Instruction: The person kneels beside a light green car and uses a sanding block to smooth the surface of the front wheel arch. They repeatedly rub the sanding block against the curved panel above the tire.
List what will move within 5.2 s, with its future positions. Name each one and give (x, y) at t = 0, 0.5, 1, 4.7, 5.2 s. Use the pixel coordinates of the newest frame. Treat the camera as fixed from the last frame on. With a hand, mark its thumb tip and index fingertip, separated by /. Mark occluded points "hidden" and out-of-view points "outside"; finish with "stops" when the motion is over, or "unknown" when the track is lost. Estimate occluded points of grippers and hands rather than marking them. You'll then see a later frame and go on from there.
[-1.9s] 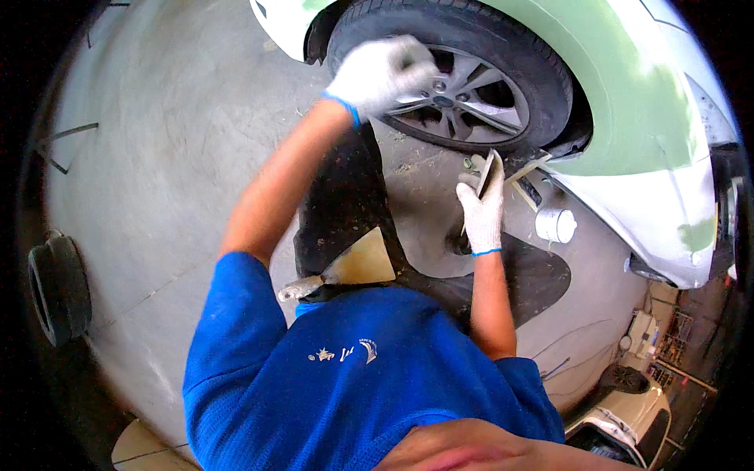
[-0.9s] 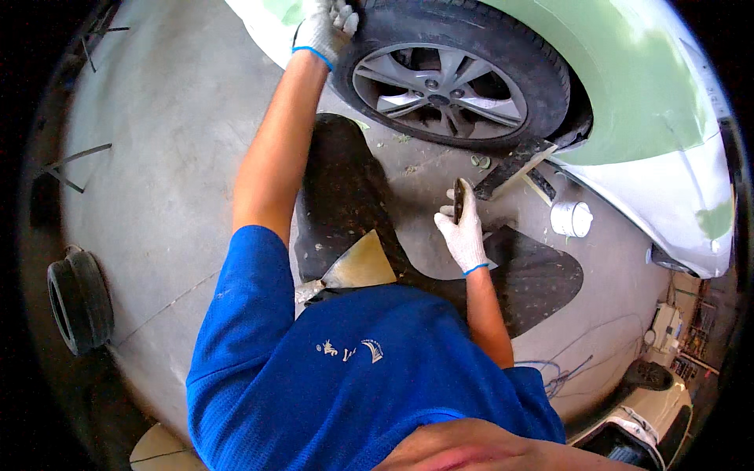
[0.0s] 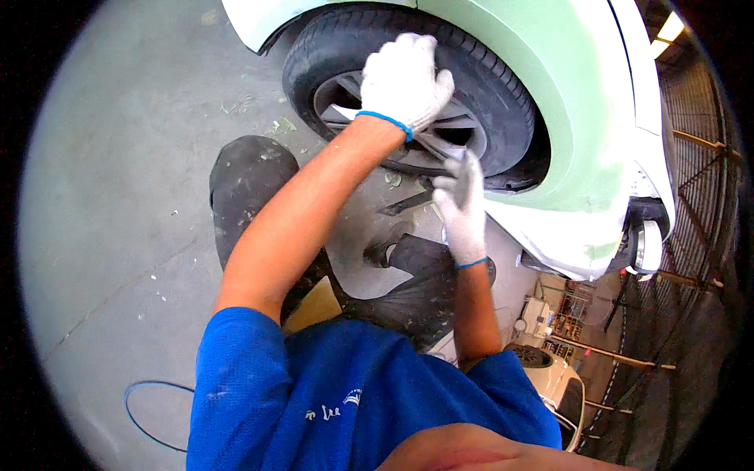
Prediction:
flat rectangular metal scraper: (442, 148) (509, 85) (491, 61) outside outside
left hand: (448, 75)/(427, 41) (467, 53)/(453, 55) (488, 55)/(482, 35) outside outside
right hand: (436, 195)/(465, 156) (474, 106)/(509, 60) (465, 81)/(500, 32) (479, 257)/(484, 247) (479, 257)/(483, 247)

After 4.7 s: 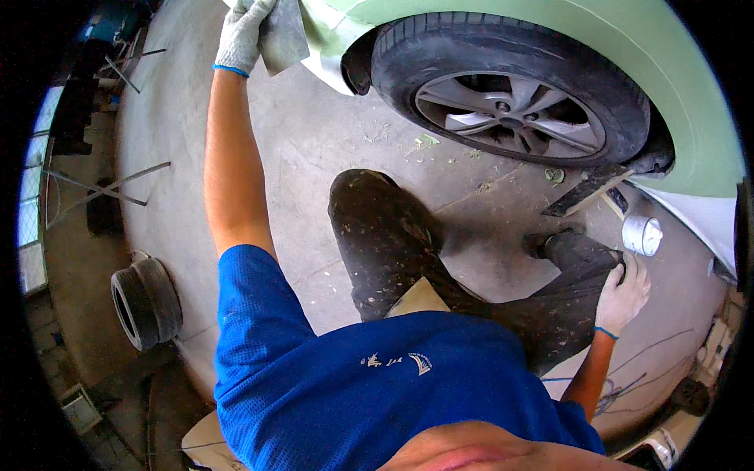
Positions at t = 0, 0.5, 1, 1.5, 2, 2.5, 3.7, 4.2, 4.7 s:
flat rectangular metal scraper: (283, 38) (293, 45) (247, 31) (226, 23) (234, 26) (251, 32) (320, 68) (263, 33) (264, 15)
left hand: outside (279, 6)/(285, 1) outside outside outside outside (341, 26)/(343, 21) outside outside
right hand: (624, 267)/(631, 255) (624, 267)/(631, 254) (624, 268)/(631, 255) (625, 276)/(632, 263) (625, 276)/(633, 264) (624, 273)/(633, 262) (624, 271)/(633, 260) (627, 282)/(635, 272) (627, 280)/(635, 269)

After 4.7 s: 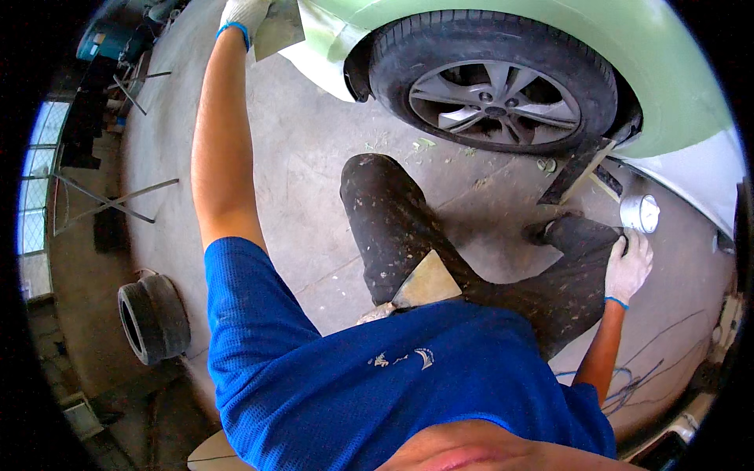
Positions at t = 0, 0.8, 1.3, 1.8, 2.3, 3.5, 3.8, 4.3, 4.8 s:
flat rectangular metal scraper: (278, 28) (353, 71) (467, 123) (501, 141) (527, 156) outside outside (435, 60) (348, 6)
left hand: outside (318, 12)/(318, 17) (482, 84)/(474, 82) (509, 156)/(498, 134) (416, 33)/(356, 19) (370, 32)/(370, 28) (372, 33)/(370, 34) (382, 38)/(382, 35) (374, 42)/(379, 35)
right hand: (625, 240)/(631, 230) (623, 231)/(629, 220) (614, 223)/(625, 209) (506, 166)/(514, 125) (523, 165)/(524, 151) outside outside (424, 63)/(432, 43) outside

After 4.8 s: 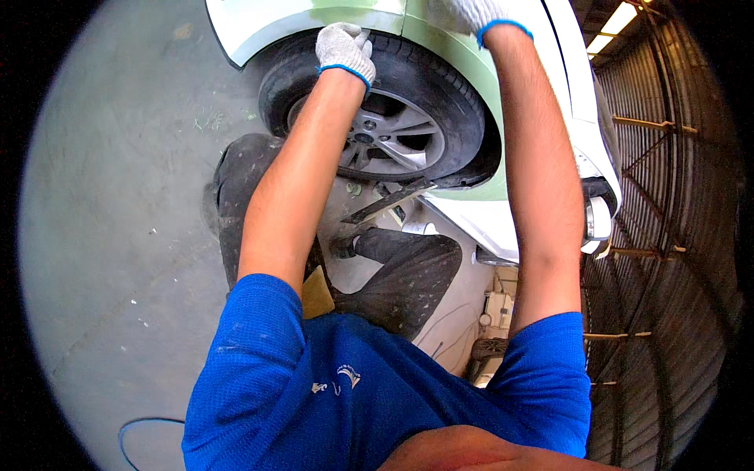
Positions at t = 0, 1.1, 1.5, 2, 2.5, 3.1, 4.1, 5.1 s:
flat rectangular metal scraper: (443, 15) (402, 78) (398, 23) (359, 26) outside outside outside (338, 52)
left hand: (348, 26)/(353, 23) (344, 31)/(350, 18) (341, 23)/(353, 24) outside outside outside outside (352, 5)/outside
right hand: outside (401, 79)/(412, 72) (396, 36)/(406, 13) (366, 96)/(379, 62) (384, 210)/(382, 192) (388, 51)/(380, 29) outside (388, 60)/(367, 47)

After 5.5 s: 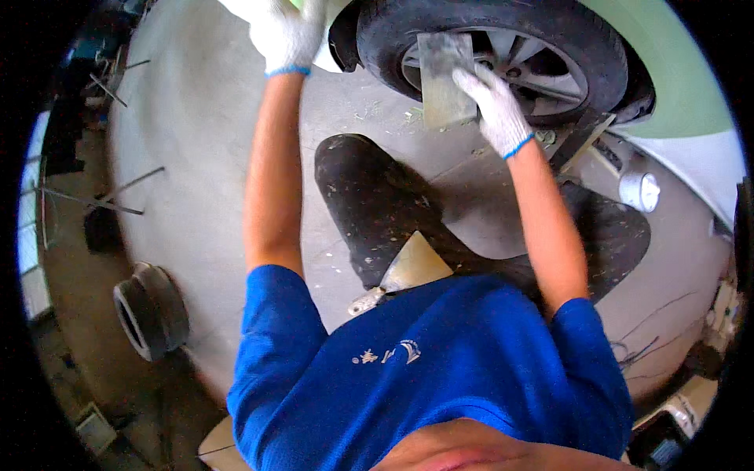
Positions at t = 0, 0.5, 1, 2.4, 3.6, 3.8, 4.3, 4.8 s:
flat rectangular metal scraper: (447, 80) (483, 126) (510, 120) outside (370, 5) outside outside (355, 4)
left hand: (346, 5)/outside (372, 14)/outside (494, 64)/(485, 68) (380, 13)/outside (375, 16)/outside (375, 16)/outside (377, 18)/outside (376, 12)/outside
right hand: (456, 74)/(446, 67) (488, 140)/(491, 121) (521, 109)/(523, 67) outside outside outside outside outside

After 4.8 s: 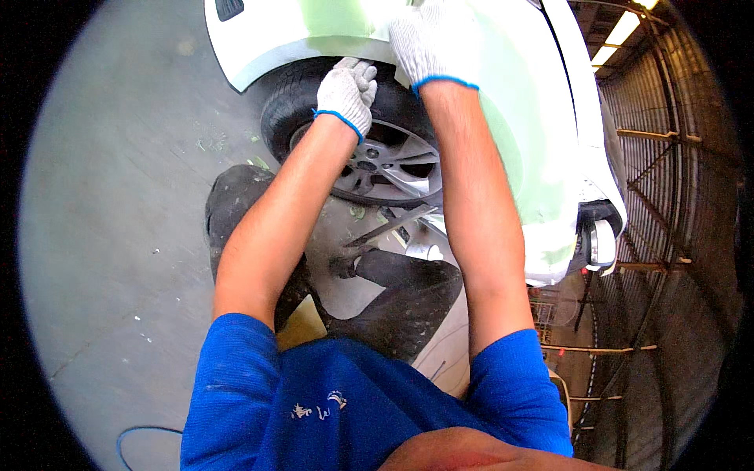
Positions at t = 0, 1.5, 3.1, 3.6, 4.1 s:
flat rectangular metal scraper: (403, 73) (422, 10) hidden hidden (385, 128)
left hand: (361, 69)/(363, 46) (344, 61)/(341, 55) (336, 60)/(339, 55) (344, 58)/(344, 53) (344, 61)/(345, 53)
right hand: outside (419, 14)/(429, 13) unknown

